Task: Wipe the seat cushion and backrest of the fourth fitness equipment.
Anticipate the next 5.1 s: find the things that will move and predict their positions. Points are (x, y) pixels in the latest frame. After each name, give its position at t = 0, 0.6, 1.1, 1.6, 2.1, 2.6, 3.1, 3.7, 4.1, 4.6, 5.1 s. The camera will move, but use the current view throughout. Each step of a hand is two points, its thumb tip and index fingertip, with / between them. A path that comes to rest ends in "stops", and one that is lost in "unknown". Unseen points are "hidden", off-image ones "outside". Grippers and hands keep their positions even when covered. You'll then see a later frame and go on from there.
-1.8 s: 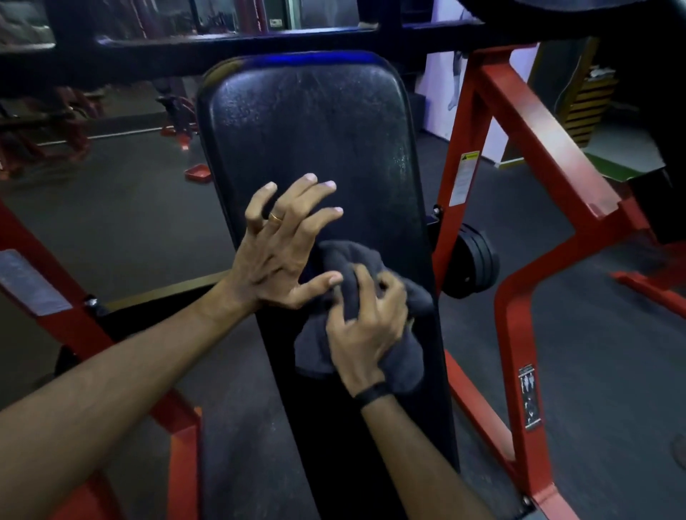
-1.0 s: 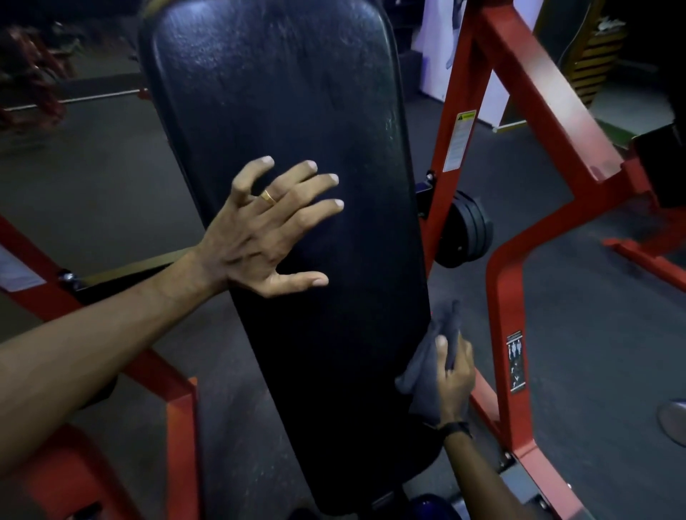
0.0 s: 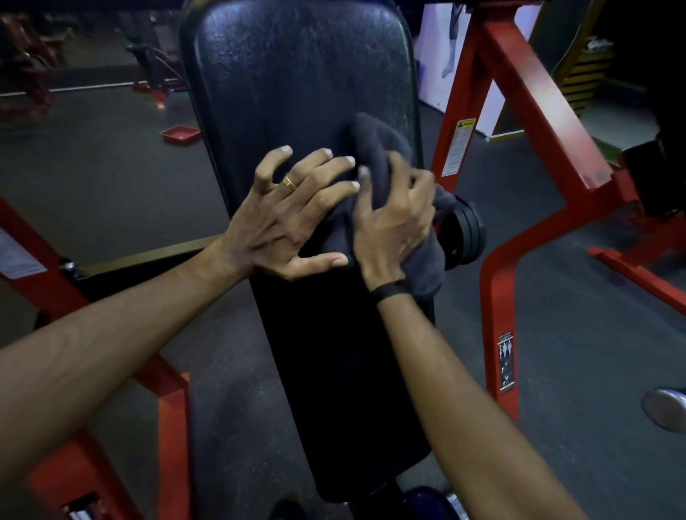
dark grey cleaning cloth: (386, 204) (381, 233) (339, 209) (306, 343) (279, 264) (308, 389) (425, 338) (413, 269) (426, 362) (417, 299) (417, 272)
left hand: (352, 243)/(348, 170) (346, 236)/(341, 163) (321, 198)/(305, 129) (219, 274)/(194, 229) (204, 265)/(174, 217) (329, 272)/(334, 236) (359, 289)/(368, 247) (354, 310)/(352, 278) (353, 321)/(352, 280) stops
right hand: (369, 172)/(390, 159) (368, 206)/(393, 191) (304, 170)/(326, 160) (265, 344)/(257, 324) (223, 233)/(226, 243) (277, 388)/(270, 367) (442, 307)/(448, 312) (427, 240)/(439, 226) (447, 326)/(442, 320) (434, 275)/(440, 261) (446, 237)/(438, 245)

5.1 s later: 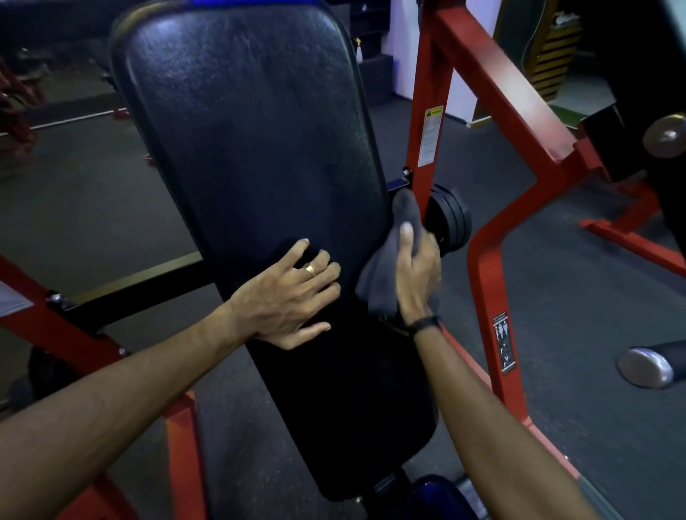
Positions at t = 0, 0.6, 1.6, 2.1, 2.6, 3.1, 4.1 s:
dark grey cleaning cloth: (388, 263) (414, 356) (414, 356) (390, 267) (415, 360) (343, 418) (301, 414)
left hand: (328, 317)/(325, 277) (329, 318)/(323, 278) (332, 317)/(324, 275) (332, 321)/(324, 276) (337, 324)/(331, 276) (336, 302)/(334, 260) (331, 332)/(349, 290)
right hand: (410, 225)/(408, 233) (430, 329)/(428, 337) (431, 328)/(427, 338) (404, 241)/(410, 234) (433, 330)/(437, 345) (331, 384)/(356, 380) (270, 402)/(285, 383)

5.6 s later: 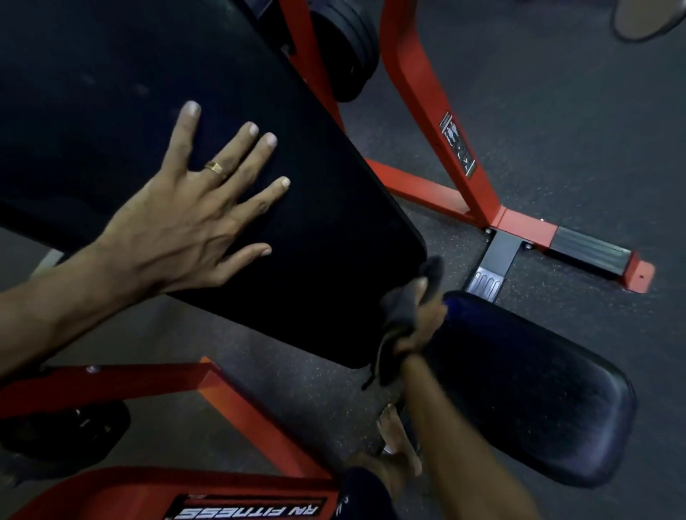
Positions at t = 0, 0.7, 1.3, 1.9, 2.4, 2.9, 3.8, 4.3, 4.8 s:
dark grey cleaning cloth: (402, 316) (406, 223) (390, 212) (400, 269) (400, 263) (375, 229) (237, 275) (296, 187) (179, 7)
left hand: (271, 241)/(283, 163) (275, 243)/(288, 166) (275, 243)/(290, 171) (276, 241)/(296, 167) (276, 242)/(296, 166) (278, 226)/(290, 151) outside outside outside
right hand: (407, 277)/(416, 270) (415, 182)/(421, 190) (398, 157)/(404, 171) (409, 241)/(416, 248) (393, 231)/(413, 206) (377, 182)/(397, 185) (192, 241)/(229, 206) (282, 127)/(316, 134) outside

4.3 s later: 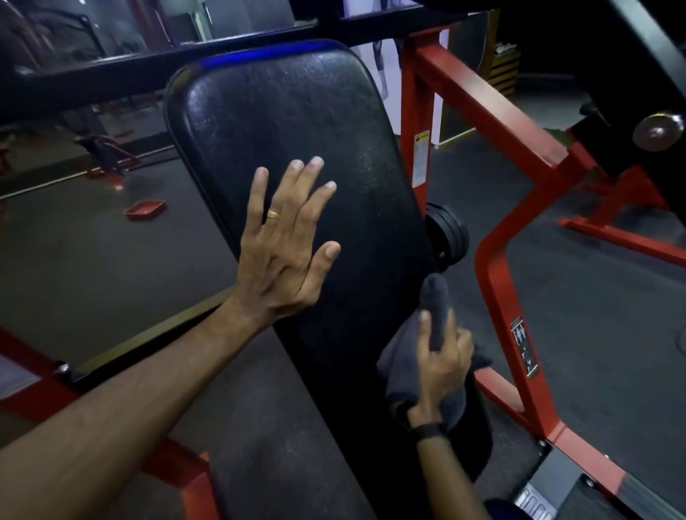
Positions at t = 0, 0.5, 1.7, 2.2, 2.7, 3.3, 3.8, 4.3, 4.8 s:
dark grey cleaning cloth: (421, 354) (408, 247) (296, 173) (346, 299) (386, 401) (480, 487) (478, 415) (475, 452) outside
left hand: (337, 230)/(326, 177) (346, 239)/(317, 178) (327, 229)/(273, 178) (287, 205)/(239, 181) (332, 388)/(283, 352) (461, 445)/(431, 391) (395, 374)/(401, 337) (396, 374)/(400, 337) (398, 380)/(402, 344)
right hand: (432, 317)/(444, 322) (402, 204)/(416, 198) (260, 169)/(266, 141) unknown

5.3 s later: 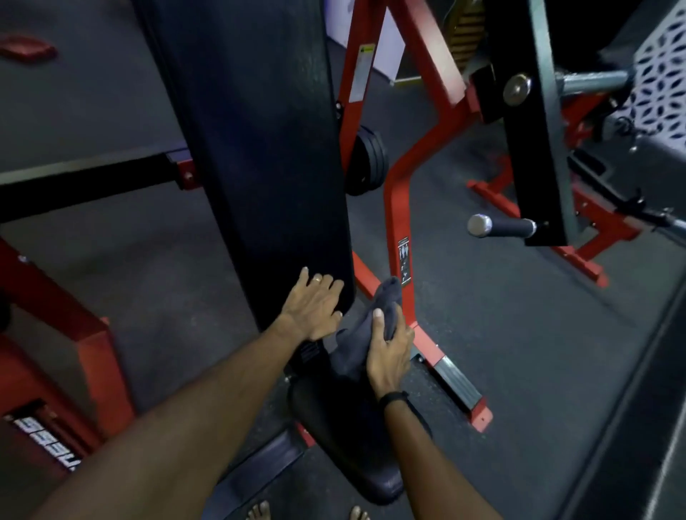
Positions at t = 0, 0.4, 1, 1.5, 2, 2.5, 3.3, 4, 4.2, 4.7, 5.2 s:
dark grey cleaning cloth: (362, 332) (385, 343) (420, 412) (369, 372) (405, 413) (375, 377) (334, 364) (317, 401) (344, 428) (407, 446) (390, 417)
left hand: (341, 312)/(338, 279) (348, 350)/(332, 323) (359, 444)/(339, 448) (347, 435)/(327, 458) (347, 435)/(328, 454) (347, 434)/(328, 454) (347, 434)/(326, 454) (343, 443)/(321, 458) (323, 472)/(309, 478) (346, 441)/(342, 450) (340, 443)/(323, 452)
right hand: (380, 312)/(396, 305) (389, 320)/(396, 301) (391, 417)/(388, 385) (359, 367)/(362, 347) (394, 407)/(391, 390) (368, 374)/(367, 360) (303, 371)/(311, 367) (303, 435)/(302, 427) (325, 470)/(325, 464) (409, 491)/(394, 465) (364, 404)/(364, 392)

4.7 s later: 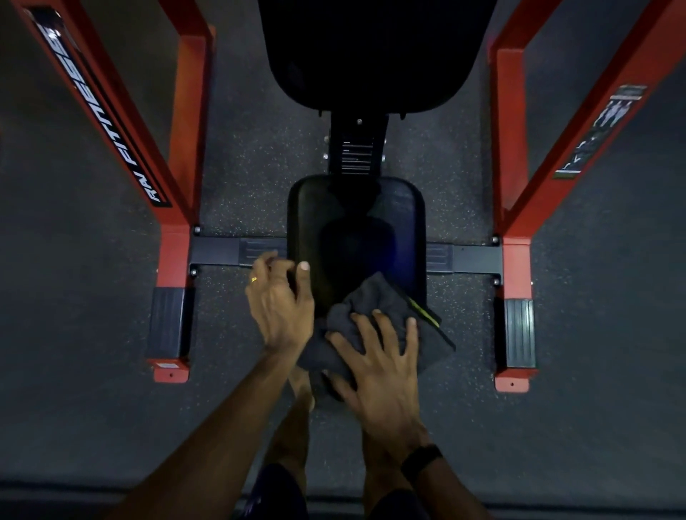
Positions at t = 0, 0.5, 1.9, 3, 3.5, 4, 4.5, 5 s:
dark grey cleaning cloth: (373, 330) (382, 287) (377, 311) (348, 216) (331, 196) (338, 317) (377, 246) (377, 210)
left hand: (299, 264)/(295, 272) (297, 263)/(279, 259) (298, 270)/(289, 258) (284, 259)/(268, 258) (284, 262)/(266, 252) (230, 238)/(243, 238) (297, 261)/(287, 259) (303, 269)/(290, 255)
right hand: (334, 370)/(340, 333) (361, 250)/(375, 239) (357, 303)/(372, 282) (312, 203)/(329, 198) (297, 191)/(312, 182) (291, 326)/(301, 300) (344, 230)/(359, 223) (344, 198)/(360, 191)

